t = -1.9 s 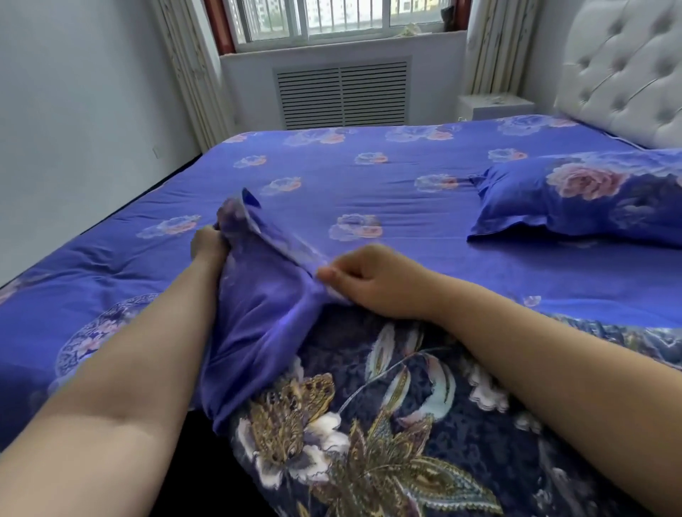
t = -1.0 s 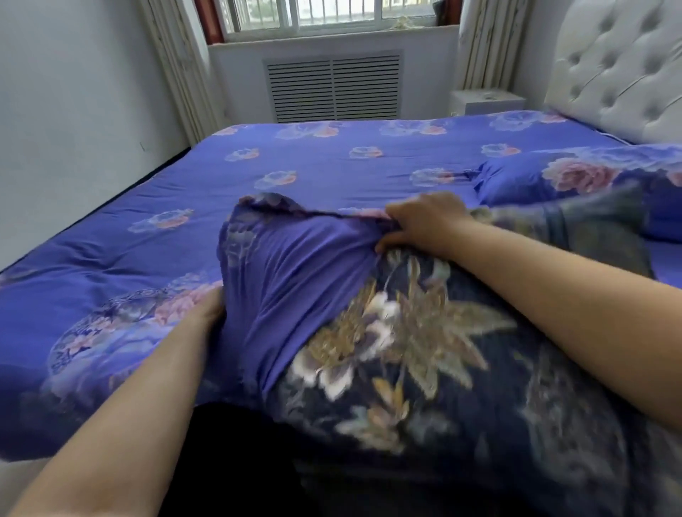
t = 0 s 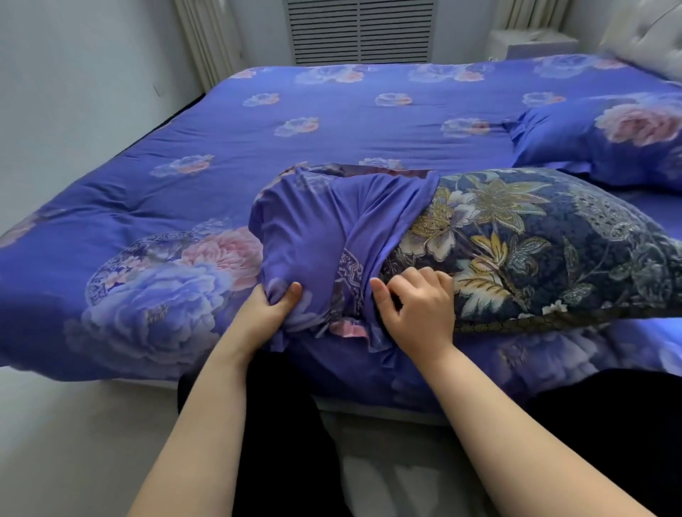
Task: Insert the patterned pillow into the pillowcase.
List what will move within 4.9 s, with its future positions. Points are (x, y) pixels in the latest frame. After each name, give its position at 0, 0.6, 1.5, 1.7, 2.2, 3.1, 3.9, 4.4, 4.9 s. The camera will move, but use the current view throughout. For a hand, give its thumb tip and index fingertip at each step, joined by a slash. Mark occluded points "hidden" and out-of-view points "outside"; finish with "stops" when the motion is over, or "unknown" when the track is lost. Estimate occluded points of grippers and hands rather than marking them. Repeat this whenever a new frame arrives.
dark floral patterned pillow: (511, 247) (535, 239) (567, 236) (596, 239) (596, 247) (587, 257) (584, 210) (582, 192) outside
purple floral pillowcase: (336, 245) (341, 227) (341, 247) (362, 251) (363, 260) (357, 262) (351, 235) (345, 212) (365, 211)
left hand: (303, 284)/(282, 303) (282, 211)/(267, 223) (259, 227)/(249, 245) (255, 234)/(248, 253) (312, 224)/(302, 233) (378, 335)/(367, 266) (352, 293)/(341, 230) (310, 231)/(320, 216) (282, 32)/(282, 33)
right hand: (379, 276)/(394, 295) (409, 263)/(408, 281) (407, 190)/(413, 208) (485, 200)/(486, 210) (442, 184)/(465, 174) (451, 253)/(463, 258) (434, 267)/(465, 228) (457, 227)/(446, 216) (528, 33)/(502, 8)

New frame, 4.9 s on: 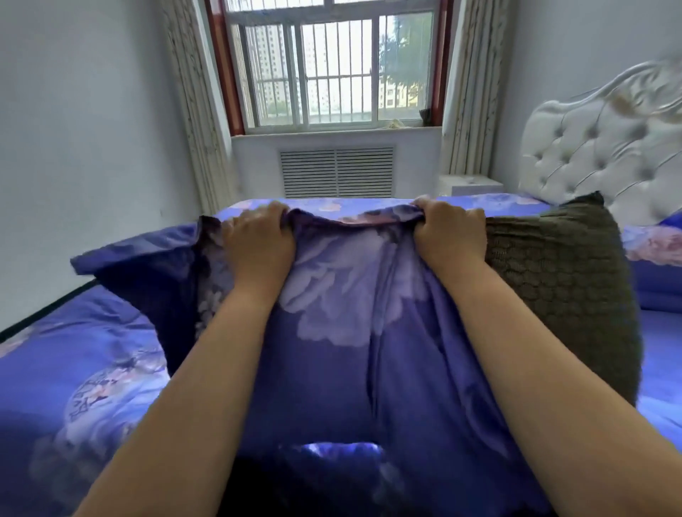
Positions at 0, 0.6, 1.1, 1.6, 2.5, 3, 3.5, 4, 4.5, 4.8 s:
dark floral patterned pillow: (559, 293) (521, 359) (511, 356) (509, 364) (456, 294) (315, 269) (310, 274) (310, 273) stops
purple floral pillowcase: (336, 325) (339, 364) (335, 367) (342, 374) (336, 383) (366, 372) (363, 375) (369, 378) (377, 371) (377, 384)
left hand: (279, 215)/(279, 212) (307, 343)/(282, 346) (295, 324)/(287, 328) (348, 329)/(348, 330) (251, 291)/(267, 319) (340, 382)/(325, 379) (315, 379)/(302, 385) (327, 364)/(314, 378) (336, 350)/(316, 363) (322, 345)/(332, 357)
right hand: (428, 216)/(413, 201) (368, 324)/(385, 316) (348, 322)/(360, 319) (357, 355)/(362, 345) (369, 317)/(359, 320) (360, 354)/(355, 330) (351, 364)/(360, 354) (327, 352)/(343, 346) (343, 326)/(353, 333) (337, 345)/(350, 332)

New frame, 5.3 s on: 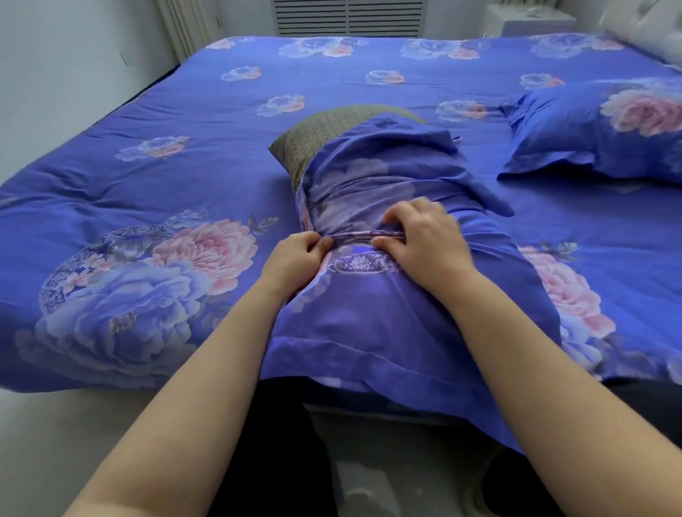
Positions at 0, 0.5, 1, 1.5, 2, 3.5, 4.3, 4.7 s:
dark floral patterned pillow: (320, 130) (339, 127) (384, 105) (379, 123) (388, 125) (399, 116) (389, 124) (380, 126)
purple floral pillowcase: (400, 277) (430, 279) (424, 288) (443, 305) (445, 306) (440, 286) (437, 276) (420, 291)
left hand: (328, 239)/(310, 260) (381, 227)/(380, 215) (467, 233)/(461, 234) (507, 231)/(487, 239) (515, 255)/(502, 253) (460, 236)/(445, 229) (410, 252)/(383, 239) (395, 232)/(395, 256)
right hand: (373, 238)/(387, 223) (536, 267)/(537, 276) (478, 221)/(484, 242) (530, 303)/(544, 316) (559, 271)/(563, 291) (508, 246)/(494, 262) (506, 262)/(497, 280) (404, 246)/(410, 212)

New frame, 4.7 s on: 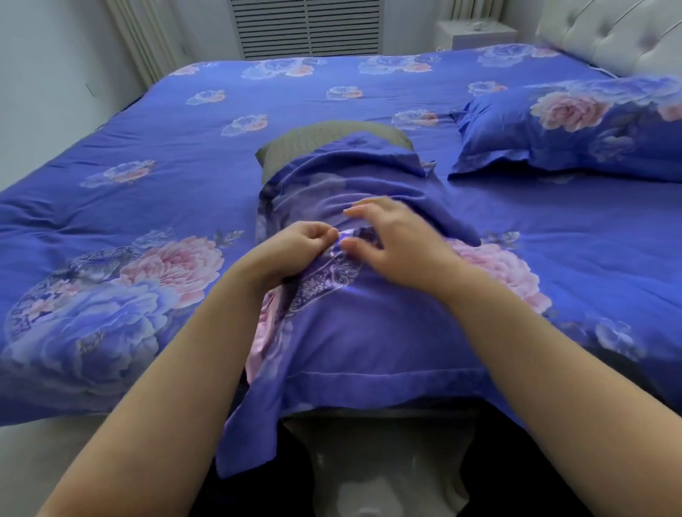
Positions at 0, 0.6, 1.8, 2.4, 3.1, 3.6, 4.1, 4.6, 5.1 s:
dark floral patterned pillow: (309, 139) (280, 149) (279, 157) (441, 197) (441, 207) (444, 201) (447, 199) (460, 218) (506, 247)
purple floral pillowcase: (362, 282) (357, 267) (358, 271) (269, 274) (292, 268) (278, 248) (278, 241) (288, 243) (308, 240)
left hand: (337, 232)/(338, 253) (258, 269)/(259, 274) (292, 330)/(309, 293) (182, 235)/(195, 227) (246, 336)/(204, 340) (169, 268)/(156, 273) (146, 248)/(138, 258) (136, 265)/(129, 277) (112, 245)/(114, 257)
right hand: (341, 242)/(347, 213) (271, 285)/(291, 254) (298, 241)/(332, 223) (284, 215)/(294, 194) (327, 243)/(364, 215) (359, 238)/(393, 262) (368, 205)/(369, 226) (370, 234)/(383, 248) (464, 221)/(470, 221)

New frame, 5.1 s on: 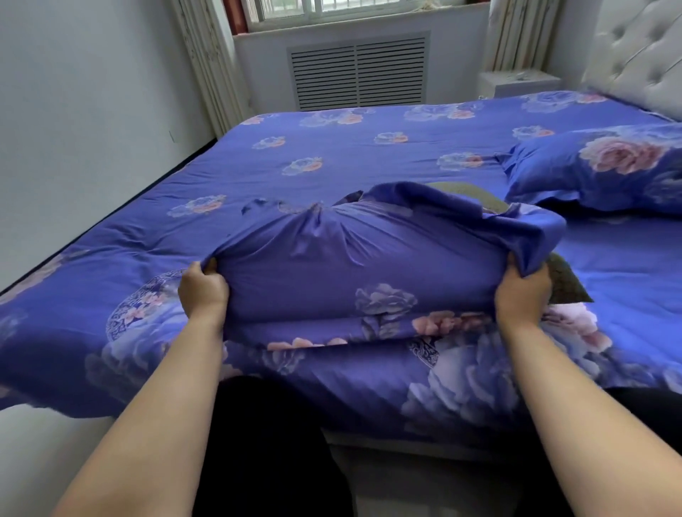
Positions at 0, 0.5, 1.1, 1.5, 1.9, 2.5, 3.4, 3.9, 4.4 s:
dark floral patterned pillow: (559, 279) (551, 269) (458, 203) (468, 201) (480, 184) hidden hidden hidden hidden
purple floral pillowcase: (368, 267) (370, 275) (359, 283) (376, 284) (357, 277) (382, 253) (378, 273) stops
left hand: (207, 262)/(205, 273) (226, 292)/(219, 297) (243, 231)/(240, 244) (268, 206)/(259, 234) (226, 202)/(232, 211) (178, 205)/(185, 220) (249, 249)/(237, 259) (349, 241)/(307, 230) (392, 266)/(351, 242)
right hand: (515, 255)/(521, 256) (446, 212)/(475, 181) (392, 240)/(430, 224) (415, 227)/(442, 219) (381, 180)/(396, 185) (486, 103)/(497, 116) (424, 227)/(479, 199) (491, 203)/(491, 189) (486, 212)/(495, 217)

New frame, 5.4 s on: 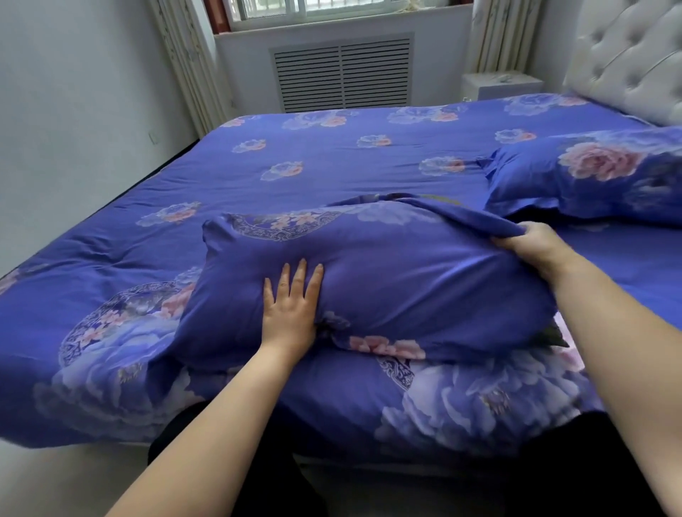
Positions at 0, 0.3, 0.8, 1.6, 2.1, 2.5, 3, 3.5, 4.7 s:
dark floral patterned pillow: (546, 336) (559, 327) (538, 310) (481, 330) (501, 305) (488, 306) (478, 300) (478, 305) (420, 300)
purple floral pillowcase: (368, 282) (370, 283) (350, 263) (306, 319) (303, 322) (295, 316) (292, 325) (295, 321) (274, 318)
left hand: (320, 334)/(312, 272) (317, 327)/(309, 271) (244, 316)/(247, 266) (277, 244)/(249, 230) (246, 296)/(226, 303) (230, 268)/(221, 267) (268, 282)/(262, 279) (294, 274)/(299, 285) (142, 366)/(151, 385)
right hand: (488, 241)/(493, 239) (419, 254)/(438, 223) (401, 267)/(394, 257) (407, 227)/(414, 223) (349, 276)/(385, 265) (285, 295)/(296, 267) (287, 312)/(300, 287) (309, 300)/(292, 300) (154, 341)/(186, 307)

